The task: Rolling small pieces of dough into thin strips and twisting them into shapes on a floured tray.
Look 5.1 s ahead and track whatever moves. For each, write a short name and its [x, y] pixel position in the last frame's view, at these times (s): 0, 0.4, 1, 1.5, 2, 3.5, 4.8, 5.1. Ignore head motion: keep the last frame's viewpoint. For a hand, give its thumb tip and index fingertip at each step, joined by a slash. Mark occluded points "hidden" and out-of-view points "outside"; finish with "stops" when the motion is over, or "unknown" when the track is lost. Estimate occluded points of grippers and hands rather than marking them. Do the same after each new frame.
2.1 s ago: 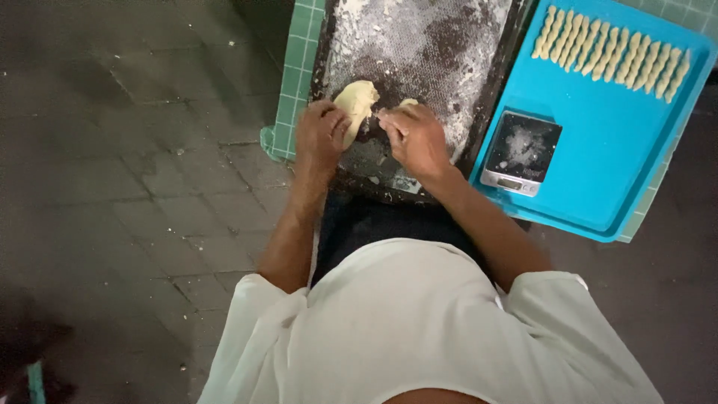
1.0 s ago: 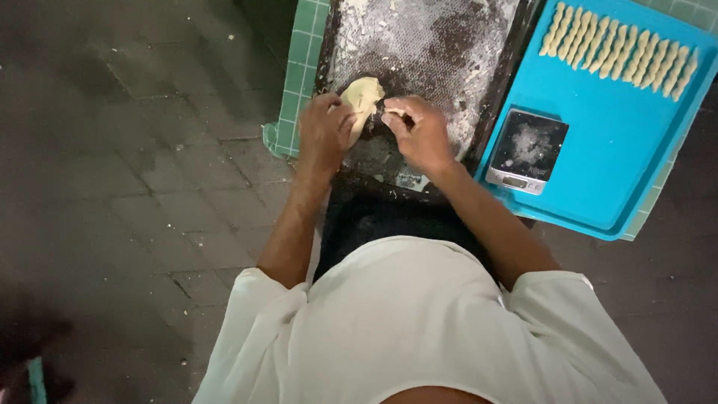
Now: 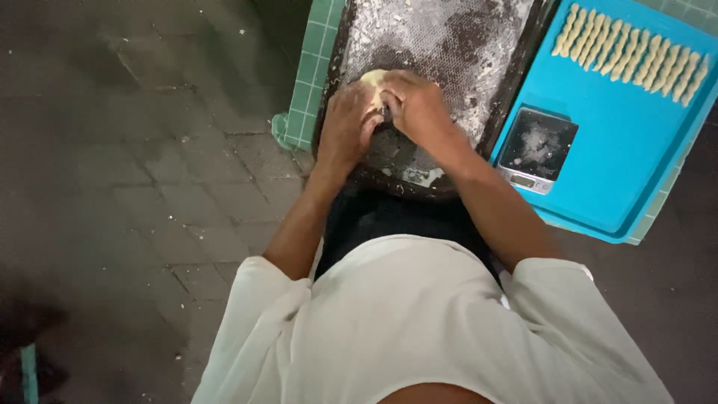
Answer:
small dough piece: [426, 97] [429, 95] [429, 94] [421, 111] [435, 123] [440, 116] [436, 108] [440, 121]
left hand: [376, 115]/[369, 90] [384, 115]/[371, 91] [350, 106]/[344, 85] [418, 120]/[415, 98] [429, 125]/[430, 100] [435, 110]/[436, 124] [432, 115]/[432, 104] [436, 120]/[436, 127]
right hand: [384, 96]/[379, 85] [415, 119]/[408, 117] [445, 92]/[426, 80] [430, 107]/[428, 99] [440, 123]/[451, 106] [445, 113]/[449, 97] [426, 121]/[439, 101] [434, 128]/[450, 97]

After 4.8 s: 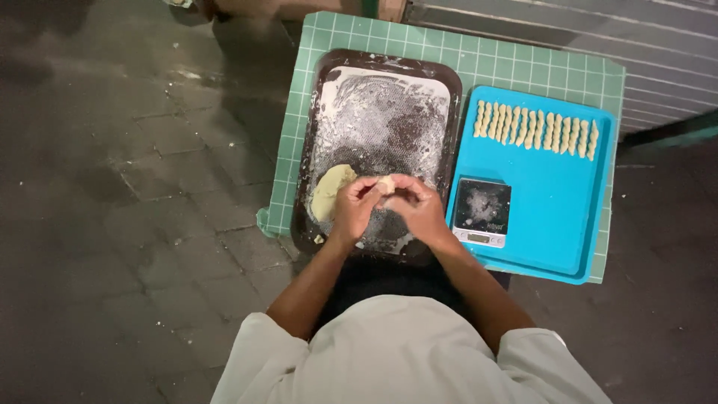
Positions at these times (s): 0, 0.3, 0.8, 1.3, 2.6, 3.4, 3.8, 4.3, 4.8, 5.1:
small dough piece: [386, 185] [390, 195] [384, 184] [388, 191] [394, 182] [393, 188] [396, 183] [414, 194] [400, 183] hidden
left hand: [383, 191]/[383, 182] [387, 195]/[389, 200] [384, 182]/[385, 179] [383, 186]/[384, 189] [391, 181]/[393, 184] [389, 184]/[390, 178] [397, 187]/[393, 172] [411, 195]/[413, 186] [402, 186]/[401, 179] [364, 165]/[360, 153]
right hand: [380, 196]/[388, 180] [386, 201]/[394, 176] [390, 186]/[389, 180] [392, 187]/[387, 177] [392, 192]/[396, 179] [393, 188]/[395, 176] [401, 181]/[399, 172] [432, 162]/[423, 140] [411, 171]/[405, 167] [396, 179]/[396, 157]

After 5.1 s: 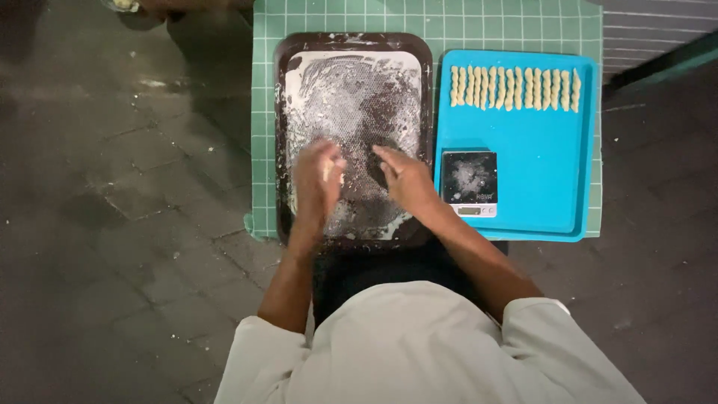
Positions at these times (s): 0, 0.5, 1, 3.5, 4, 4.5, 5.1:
left hand: [342, 156]/[336, 144] [284, 145]/[272, 129] [283, 145]/[273, 129] [410, 176]/[392, 141] [418, 144]/[397, 112] [421, 154]/[400, 121] [411, 174]/[395, 138]
right hand: [378, 165]/[374, 142] [347, 133]/[357, 95] [346, 140]/[351, 101] unknown

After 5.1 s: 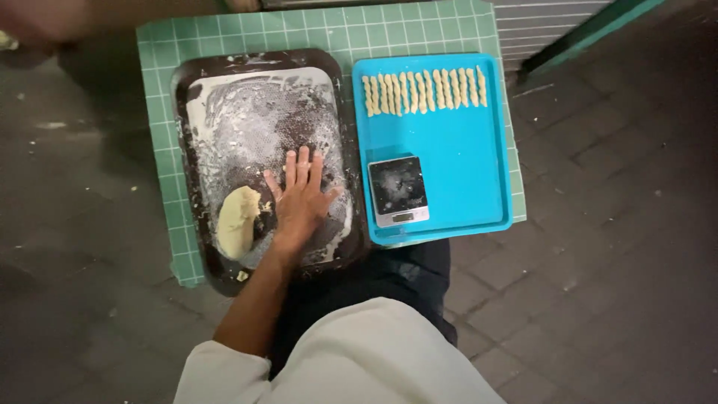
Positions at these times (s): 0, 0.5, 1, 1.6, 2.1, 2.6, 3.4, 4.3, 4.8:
left hand: [340, 188]/[318, 153] [338, 148]/[315, 117] [338, 192]/[318, 159] [203, 159]/[162, 154] [199, 170]/[175, 160] [199, 169]/[173, 158] [191, 174]/[166, 160] [199, 171]/[179, 159] [201, 168]/[177, 160]
right hand: [616, 213]/[610, 204] [553, 139]/[551, 137] [488, 241]/[488, 140] [294, 191]/[298, 148] [261, 177]/[266, 133] [254, 134]/[257, 95] [270, 205]/[279, 159] [260, 162]/[267, 123] [269, 213]/[282, 170]

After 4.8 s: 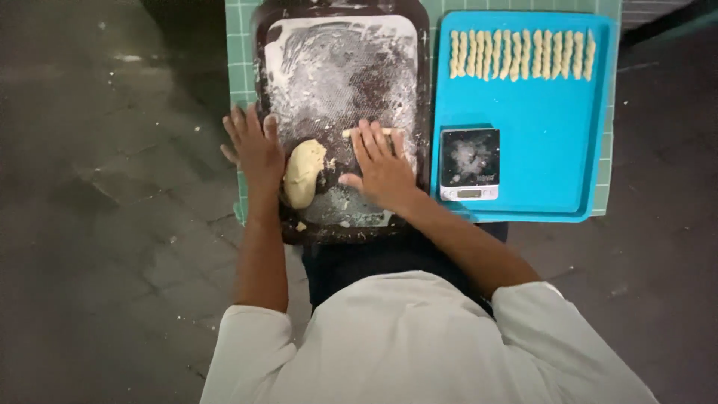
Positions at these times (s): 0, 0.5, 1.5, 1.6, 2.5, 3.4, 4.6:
small dough piece: [371, 132] [370, 106] [367, 144] [363, 123] [364, 118] [375, 139] [371, 135]
left hand: [273, 114]/[250, 104] [273, 117]/[249, 104] [271, 116]/[252, 102] [271, 115]/[252, 102] [270, 117]/[253, 101] [272, 116]/[252, 102] [376, 178]/[357, 137]
right hand: [336, 169]/[352, 126] [338, 126]/[357, 84] [339, 172]/[351, 127] [334, 132]/[346, 87] [331, 130]/[348, 78] [330, 182]/[338, 133] [368, 180]/[380, 139]

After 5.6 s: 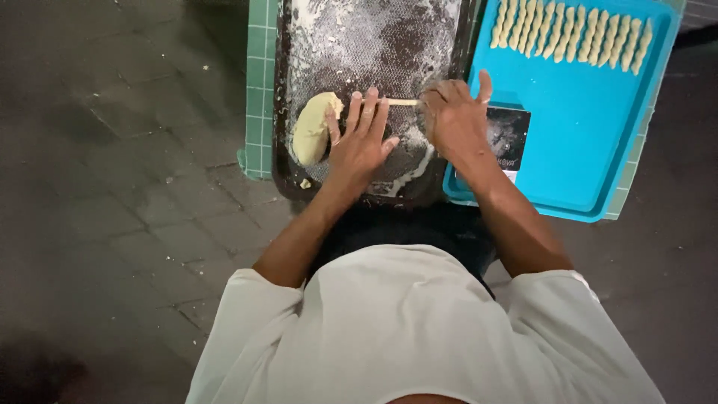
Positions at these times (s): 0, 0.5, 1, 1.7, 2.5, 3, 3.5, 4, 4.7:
small dough piece: [396, 102] [388, 103] [388, 103] [388, 103] [389, 115] [391, 109] [389, 93] [389, 107] [390, 104]
left hand: [397, 143]/[386, 102] [396, 173]/[395, 146] [372, 157]/[377, 151] [347, 150]/[324, 117] [385, 151]/[382, 120] [376, 143]/[381, 110] [370, 162]/[359, 129] [376, 144]/[380, 113] [385, 142]/[371, 108]
right hand: [420, 101]/[424, 102] [430, 119]/[425, 113] [377, 158]/[381, 142] [405, 138]/[409, 115] [388, 154]/[399, 113] [385, 147]/[400, 103] [362, 127]/[383, 78] [381, 137]/[399, 92] [383, 146]/[406, 100]

